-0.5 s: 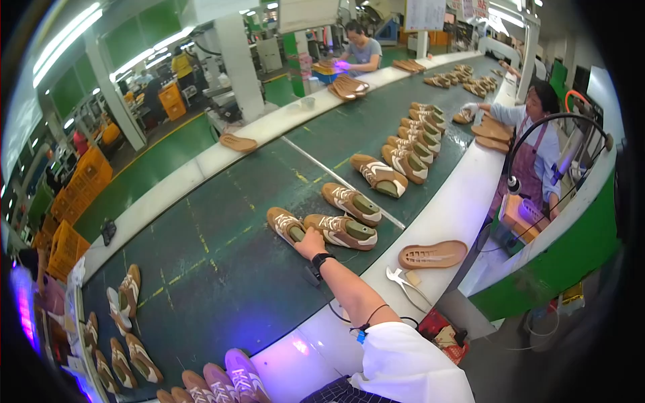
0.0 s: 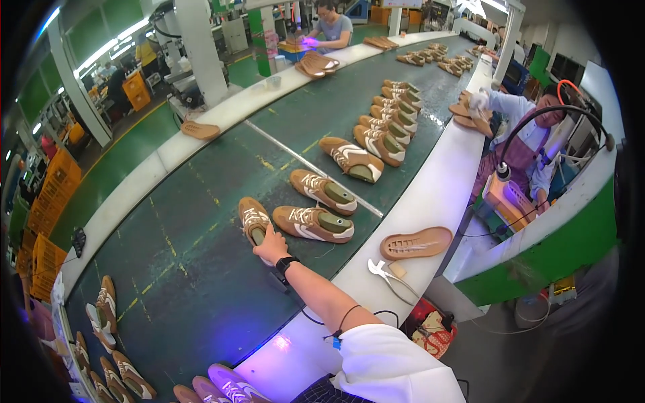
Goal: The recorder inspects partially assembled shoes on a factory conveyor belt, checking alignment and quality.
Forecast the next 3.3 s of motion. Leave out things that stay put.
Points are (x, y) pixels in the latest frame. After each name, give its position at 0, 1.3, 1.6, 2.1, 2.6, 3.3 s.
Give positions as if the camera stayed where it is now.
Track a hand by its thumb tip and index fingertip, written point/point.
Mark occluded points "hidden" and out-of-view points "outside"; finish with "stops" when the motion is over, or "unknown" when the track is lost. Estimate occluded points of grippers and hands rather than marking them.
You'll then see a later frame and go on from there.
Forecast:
brown sneaker with white laces: (256, 224) (256, 369) (228, 351) (261, 357) (252, 356) (250, 354)
brown sneaker with white laces: (238, 389) (236, 395) (208, 387) (244, 382) (228, 388) (224, 393)
left hand: (266, 392)/(243, 381) outside outside/(198, 401) outside/(234, 384) outside/(221, 389) outside/(212, 392)
right hand: (257, 250)/(270, 226) (306, 382)/(269, 359) (256, 340)/(236, 339) (277, 356)/(264, 360) (277, 365)/(252, 353) (274, 362)/(247, 349)

